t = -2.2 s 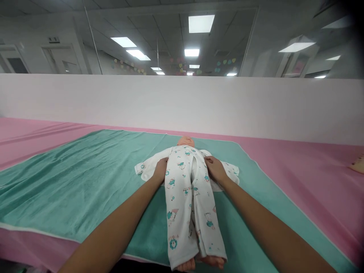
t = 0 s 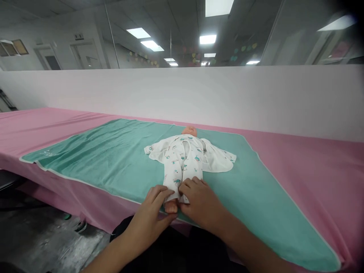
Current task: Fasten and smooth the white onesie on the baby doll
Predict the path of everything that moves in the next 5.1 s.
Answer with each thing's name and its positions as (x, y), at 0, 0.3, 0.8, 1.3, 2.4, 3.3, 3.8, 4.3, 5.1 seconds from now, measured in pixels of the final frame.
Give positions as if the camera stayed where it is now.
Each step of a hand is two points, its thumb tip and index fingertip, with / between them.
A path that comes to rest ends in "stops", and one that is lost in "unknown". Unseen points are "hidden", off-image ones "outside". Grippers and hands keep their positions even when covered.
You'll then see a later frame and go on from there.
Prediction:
white onesie with teal animal print: (184, 159) (182, 159) (180, 164) (184, 164) (187, 166) (185, 167) (185, 167) (187, 168) (187, 169)
left hand: (172, 211)/(176, 195) (159, 206)/(166, 193) (159, 216)/(160, 210) (184, 210)/(186, 214) (159, 147)/(158, 148) (186, 144)/(187, 146) (175, 139)/(178, 138) (188, 134)/(185, 137) (188, 131)/(187, 131)
right hand: (180, 201)/(179, 196) (168, 206)/(165, 207) (192, 212)/(194, 202) (200, 227)/(199, 233) (218, 155)/(224, 161) (197, 153)/(199, 157) (190, 137)/(193, 141) (194, 132)/(193, 136) (190, 132)/(191, 134)

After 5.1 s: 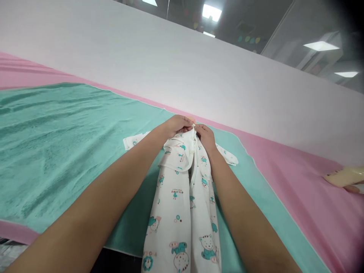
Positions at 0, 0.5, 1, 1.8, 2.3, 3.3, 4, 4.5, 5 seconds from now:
left hand: (193, 124)/(193, 125) (196, 124)/(191, 126) (192, 129)/(191, 126) (193, 140)/(191, 142) (194, 141)/(191, 143) (195, 141)/(192, 142) (196, 141)/(192, 142) (197, 143)/(194, 144) (191, 144)/(194, 141)
right hand: (195, 127)/(195, 129) (194, 128)/(193, 128) (191, 131)/(197, 129) (191, 143)/(192, 142) (198, 142)/(198, 143) (199, 143)/(198, 142) (198, 145)/(198, 142) (194, 145)/(200, 142) (194, 145)/(199, 142)

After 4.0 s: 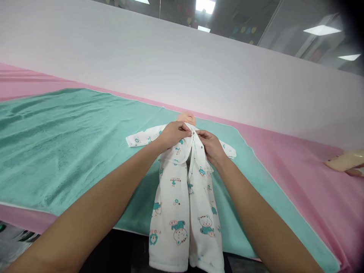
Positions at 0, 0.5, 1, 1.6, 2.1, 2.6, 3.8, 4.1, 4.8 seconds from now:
left hand: (192, 133)/(190, 135) (193, 135)/(191, 137) (189, 136)/(192, 134) (188, 134)/(189, 137) (190, 132)/(188, 130) (191, 131)/(190, 136) (190, 149)/(192, 150) (191, 151)/(191, 150) (195, 143)/(193, 144)
right hand: (195, 137)/(195, 135) (191, 137)/(197, 134) (192, 138)/(196, 134) (192, 136)/(194, 136) (186, 147)/(191, 138) (193, 140)/(194, 135) (193, 155)/(197, 154) (197, 149)/(198, 153) (199, 143)/(199, 147)

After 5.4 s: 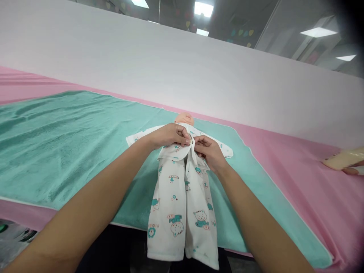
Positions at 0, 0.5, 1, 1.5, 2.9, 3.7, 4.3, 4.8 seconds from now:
left hand: (191, 143)/(189, 143) (191, 142)/(187, 144) (190, 144)/(188, 145) (189, 143)/(190, 140) (189, 137)/(187, 137) (130, 131)/(127, 129) (125, 124)/(120, 119) (131, 133)/(127, 127)
right hand: (194, 146)/(194, 144) (192, 145)/(196, 144) (190, 144)/(194, 144) (190, 145)/(194, 143) (193, 142)/(194, 141) (232, 148)/(232, 153) (237, 144)/(239, 147) (234, 148)/(237, 146)

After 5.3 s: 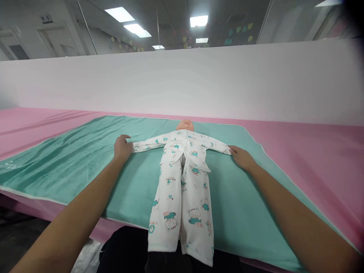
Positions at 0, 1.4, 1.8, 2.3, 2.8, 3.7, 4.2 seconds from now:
left hand: (132, 145)/(133, 140) (163, 234)/(165, 228) (170, 245)/(174, 246) (176, 213)/(183, 202) (177, 165)/(178, 163) (162, 169)/(162, 171) (169, 175)/(173, 170)
right hand: (231, 149)/(227, 147) (191, 232)/(192, 225) (207, 247)/(194, 242) outside (188, 166)/(186, 162) (191, 170)/(193, 172) (193, 173)/(201, 172)

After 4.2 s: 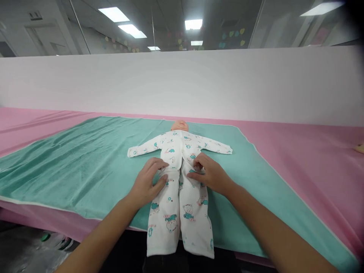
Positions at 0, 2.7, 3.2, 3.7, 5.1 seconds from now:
white onesie with teal animal print: (180, 171) (183, 163) (183, 163) (183, 163) (182, 167)
crumpled white baby clothes with faint print: hidden hidden (239, 157) (269, 179) (276, 177)
right hand: (188, 172)/(196, 171) (204, 174)/(202, 163) unknown

